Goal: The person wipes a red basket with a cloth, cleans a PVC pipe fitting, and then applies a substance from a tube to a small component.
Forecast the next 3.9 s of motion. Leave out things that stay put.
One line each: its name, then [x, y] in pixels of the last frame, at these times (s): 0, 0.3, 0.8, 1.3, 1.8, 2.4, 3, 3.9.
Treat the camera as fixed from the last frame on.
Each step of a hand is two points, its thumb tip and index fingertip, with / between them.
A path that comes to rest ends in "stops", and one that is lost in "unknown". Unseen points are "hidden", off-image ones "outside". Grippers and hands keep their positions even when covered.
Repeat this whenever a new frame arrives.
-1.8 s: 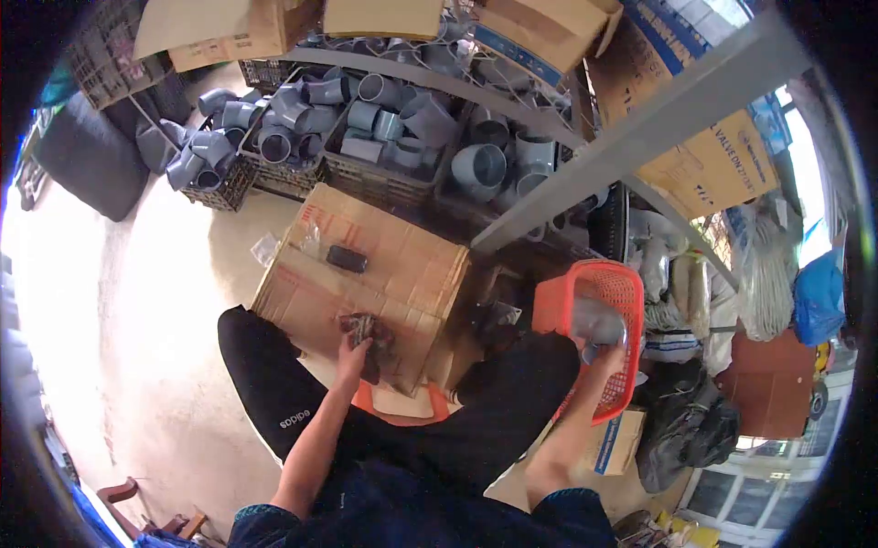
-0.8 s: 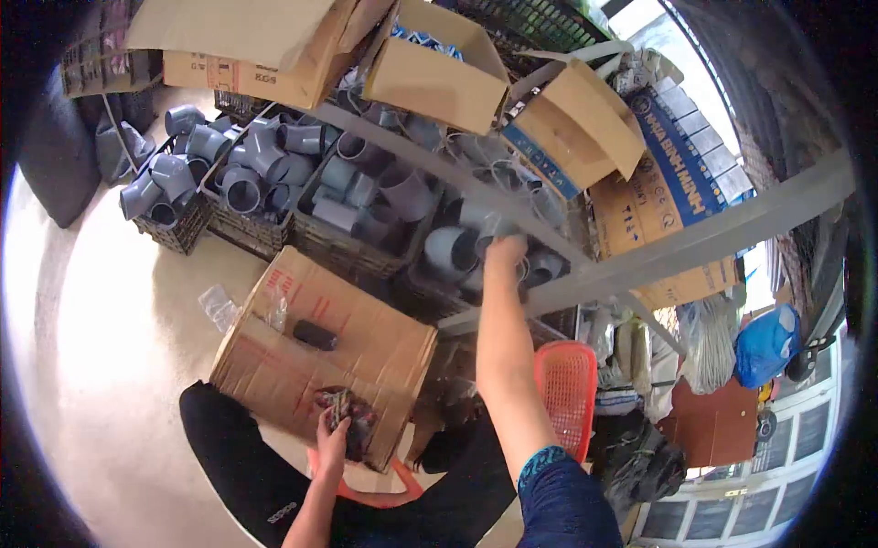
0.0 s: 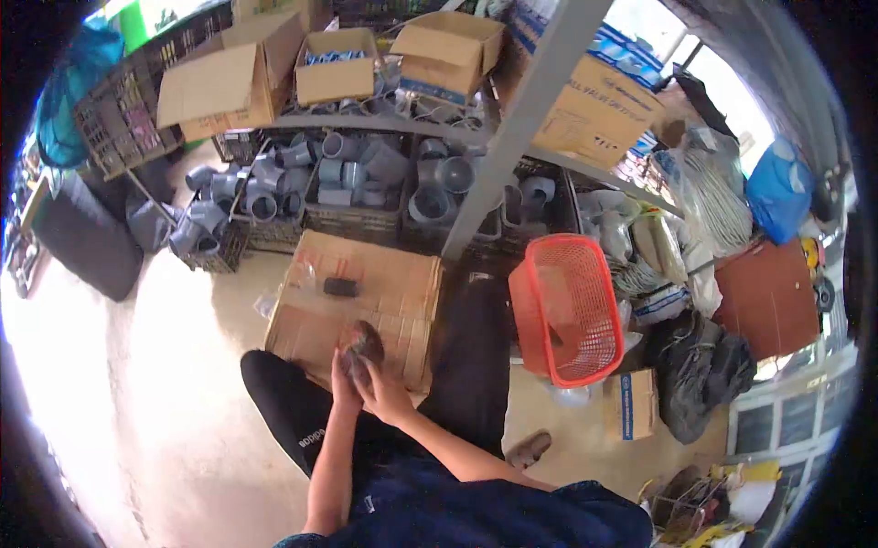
dark patterned cloth: [361, 351] [388, 366] [376, 337] [236, 357] [293, 266] [411, 496] [374, 443] [478, 352]
left hand: [341, 349]/[361, 341] [386, 352]/[388, 352] [355, 316]/[363, 320] [233, 325]/[253, 331] [257, 223]/[285, 239] [430, 44]/[440, 36] [421, 37]/[419, 41] [435, 48]/[433, 45]
right hand: [358, 383]/[364, 353] [379, 372]/[389, 359] [376, 335]/[377, 323] [232, 366]/[259, 346] [296, 286]/[323, 268] [412, 479]/[422, 482] [374, 436]/[400, 443] [489, 347]/[502, 359]

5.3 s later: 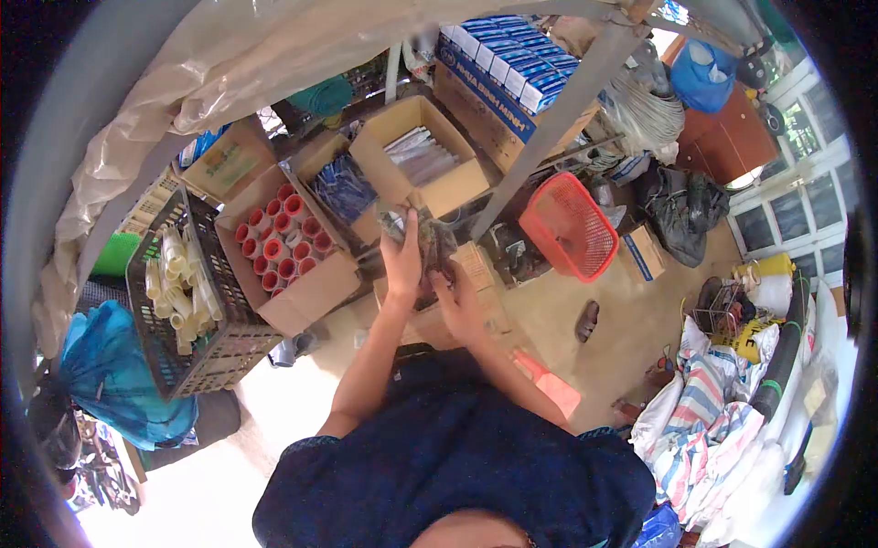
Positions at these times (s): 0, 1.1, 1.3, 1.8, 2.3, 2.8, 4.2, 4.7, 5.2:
dark patterned cloth: [436, 249] [462, 331] [458, 348] [435, 405] [410, 415] [371, 416] [490, 337] [465, 332] [450, 356]
red plastic basket: [568, 226] [568, 226] [568, 226] [565, 232] [526, 304] [437, 342] [455, 327] stops
white glue tube: [394, 225] [453, 284] [448, 305] [412, 381] [393, 390] [354, 400] [496, 320] [453, 313] [453, 322]
left hand: [413, 217]/[413, 216] [461, 287]/[465, 289] [461, 309]/[458, 312] [419, 377]/[421, 383] [402, 389]/[404, 394] [366, 399]/[368, 403] [504, 342]/[495, 310] [454, 325]/[446, 303] [449, 325]/[446, 307]
right hand: [438, 272]/[438, 263] [467, 286]/[459, 285] [485, 315]/[488, 307] [554, 265]/[560, 264] [552, 326]/[558, 322] [468, 374]/[462, 367] [506, 300]/[510, 290] [474, 281]/[478, 275] [471, 296]/[473, 284]

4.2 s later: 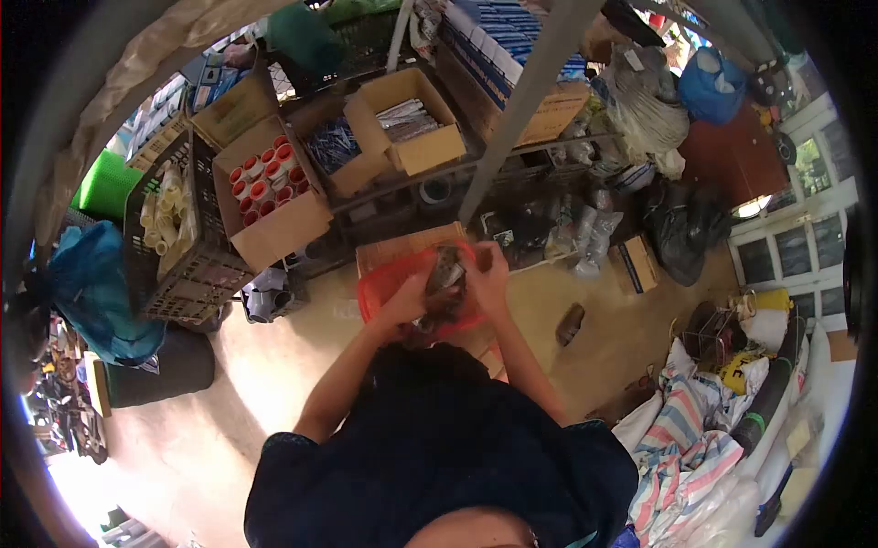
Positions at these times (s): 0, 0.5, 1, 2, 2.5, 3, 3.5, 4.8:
dark patterned cloth: [442, 290] [416, 282] [397, 303] [399, 309] [409, 267] [410, 281] [393, 295] [453, 338]
white glue tube: [450, 274] [417, 262] [417, 269] [433, 266] [392, 251] [421, 241] [407, 265] [411, 327]
left hand: [454, 295]/[449, 264] [404, 270]/[401, 249] [399, 269]/[402, 255] [393, 252]/[417, 259] [388, 251]/[393, 248] [403, 259]/[401, 238] [397, 234]/[403, 236] [389, 302]/[387, 304]
right hand: [463, 256]/[469, 247] [432, 232]/[439, 229] [425, 244]/[430, 234] [457, 226]/[451, 230] [409, 263]/[423, 239] [421, 250]/[429, 240] [390, 270]/[407, 249] [469, 313]/[466, 315]

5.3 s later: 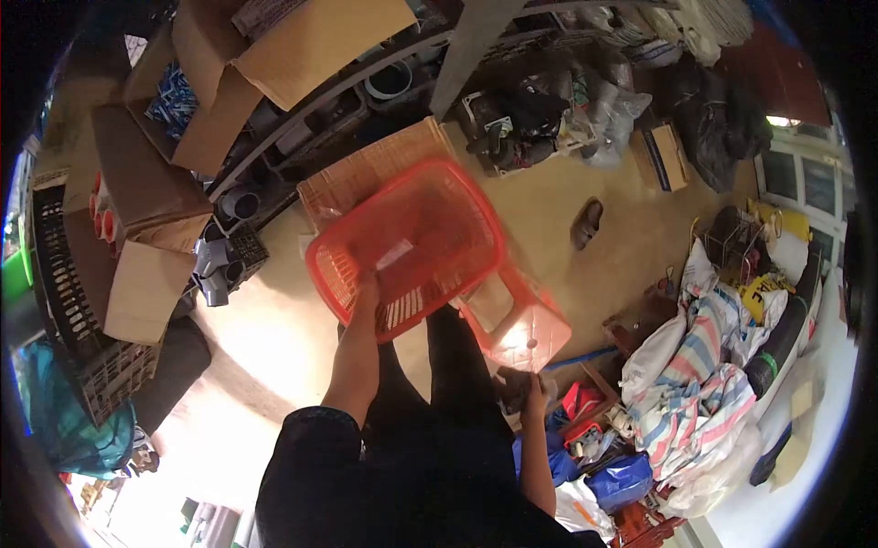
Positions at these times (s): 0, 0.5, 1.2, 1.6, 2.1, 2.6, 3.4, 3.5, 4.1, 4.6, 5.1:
dark patterned cloth: [516, 389] [522, 376] [517, 380] [530, 350] [464, 260] [417, 396] [389, 364] [398, 344] [401, 375] [448, 368] [537, 289]
white glue tube: [392, 255] [374, 231] [367, 237] stops
white glue tube: hidden hidden hidden outside [433, 356] [408, 369] [397, 383] [389, 363] [363, 357] [387, 351] [404, 425]
left hand: [379, 271]/[372, 268] [391, 222]/[392, 223] [300, 6]/outside outside [399, 334]/[396, 305] [367, 309]/[366, 304] [327, 308]/[335, 295] [318, 302]/[327, 293] [327, 307]/[337, 317] [325, 320]/[333, 311] [361, 365]/[363, 365]
right hand: [534, 373]/[527, 373] [537, 362]/[532, 364] [531, 364]/[528, 369] [554, 330]/[545, 332] [471, 315]/[467, 265] [401, 384]/[399, 311] [421, 364]/[422, 300] [427, 352]/[424, 297] [388, 383]/[380, 305] [434, 346]/[431, 305] [557, 274]/[560, 263]

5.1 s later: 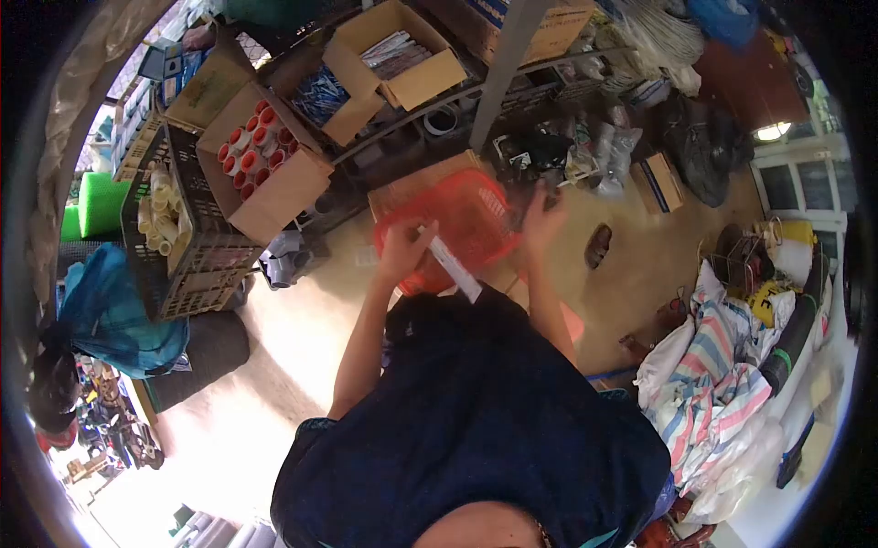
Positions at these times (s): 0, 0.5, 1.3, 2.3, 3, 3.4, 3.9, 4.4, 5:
dark patterned cloth: [528, 199] [441, 245] [548, 302] [551, 366] [554, 342] [579, 292] [452, 189] [465, 248] [461, 251]
white glue tube: [454, 269] [433, 241] [421, 247] [423, 240] stops
white glue tube: hidden hidden hidden hidden [405, 39] [406, 31] [450, 204] [441, 228] [449, 228]
left hand: [435, 225]/[433, 236] [418, 220]/[418, 222] [402, 248]/[408, 250] [401, 50]/[397, 48] [399, 54]/[399, 51] [405, 39]/[389, 31] [431, 196]/[425, 184] [438, 214]/[430, 217] [441, 215]/[432, 216]
right hand: [535, 184]/[540, 187] [450, 256]/[449, 223] [543, 294]/[544, 297] [544, 366]/[544, 371] [558, 342]/[561, 345] [581, 284]/[585, 283] [481, 210]/[482, 188] [462, 255]/[461, 226] [457, 245]/[443, 215]

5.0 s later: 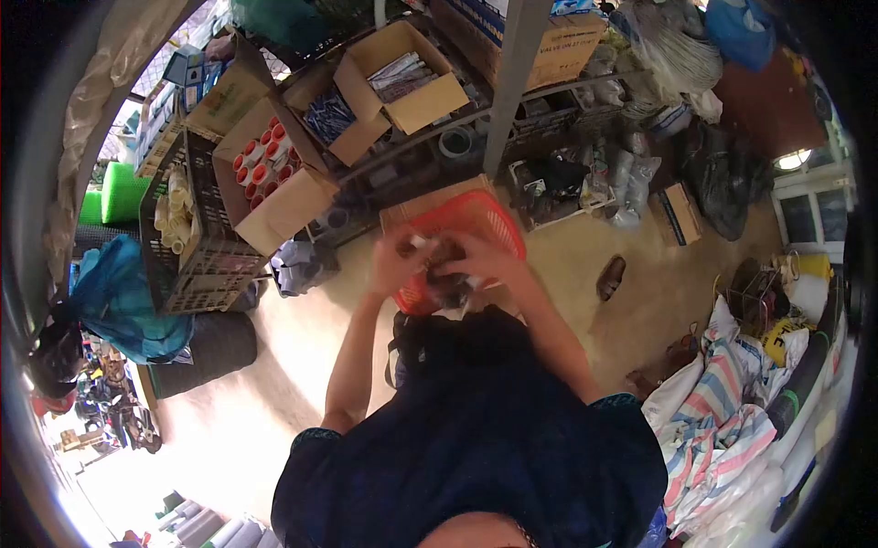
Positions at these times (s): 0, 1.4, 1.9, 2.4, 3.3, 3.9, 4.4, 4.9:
dark patterned cloth: [447, 278] [430, 275] [468, 289] [485, 305] [405, 366] [393, 396] [376, 387] [370, 374]
white glue tube: [436, 255] [481, 264] [478, 233] [502, 265] [448, 265] [434, 251] [426, 250] [426, 250]
left hand: [429, 241]/[422, 241] [414, 258]/[421, 249] [463, 261]/[469, 246] [491, 282]/[483, 256] [396, 350]/[399, 349] [378, 387]/[384, 390] [358, 378]/[365, 374] [346, 368]/[353, 364]
right hand: [441, 272]/[433, 241] [510, 233]/[501, 234] [482, 231]/[473, 223] [502, 216]/[486, 217] [457, 267]/[459, 262] [428, 265]/[430, 260] [391, 101]/[392, 94] [409, 82]/[414, 72]

